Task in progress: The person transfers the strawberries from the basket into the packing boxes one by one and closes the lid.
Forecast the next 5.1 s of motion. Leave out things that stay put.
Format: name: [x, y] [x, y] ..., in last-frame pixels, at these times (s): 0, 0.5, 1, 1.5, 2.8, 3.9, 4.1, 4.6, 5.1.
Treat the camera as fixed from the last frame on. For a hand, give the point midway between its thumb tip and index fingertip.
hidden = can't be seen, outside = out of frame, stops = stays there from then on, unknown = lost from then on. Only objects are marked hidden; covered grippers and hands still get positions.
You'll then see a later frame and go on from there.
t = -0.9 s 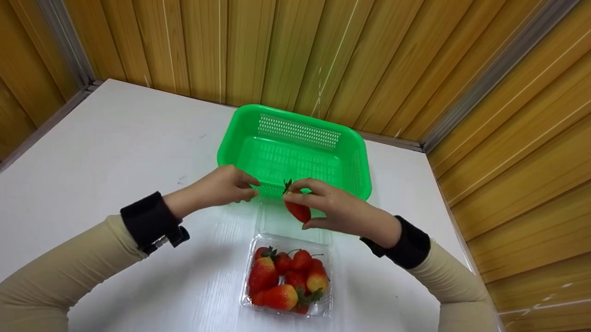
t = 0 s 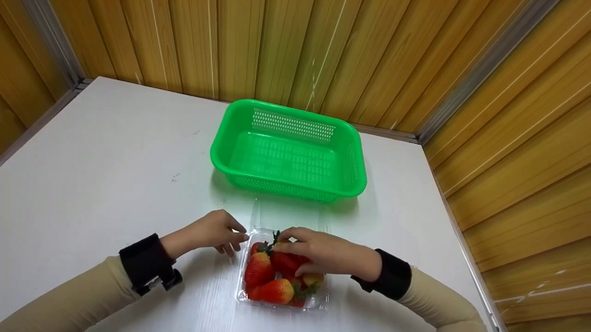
red and yellow strawberry: [284, 259] [283, 265] [282, 268] [282, 266] [284, 220] stops
clear plastic clamshell box of strawberries: [284, 267] [283, 268] [283, 268] [283, 267] [284, 267] [286, 287] [284, 271] [288, 224] [287, 223]
left hand: [253, 243] [259, 252] [260, 250] [259, 249] [263, 225] [264, 234] [265, 220] [270, 186] [266, 192]
right hand: [288, 267] [285, 275] [285, 275] [289, 272] [335, 226] [334, 224] [333, 214] [339, 191] [335, 206]

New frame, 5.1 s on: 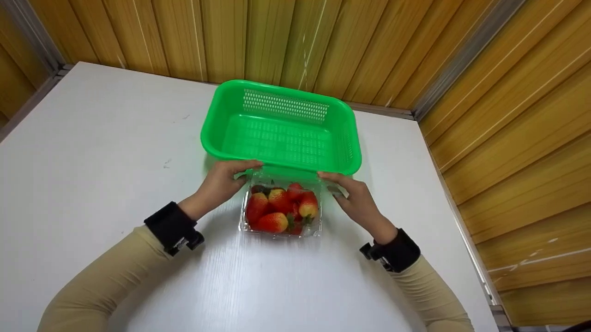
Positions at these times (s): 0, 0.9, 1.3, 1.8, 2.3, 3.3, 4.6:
left hand: [260, 174] [246, 225] [258, 229] [259, 235] stops
right hand: [330, 186] [324, 202] [321, 210] [321, 212] [320, 214] [330, 221] unknown

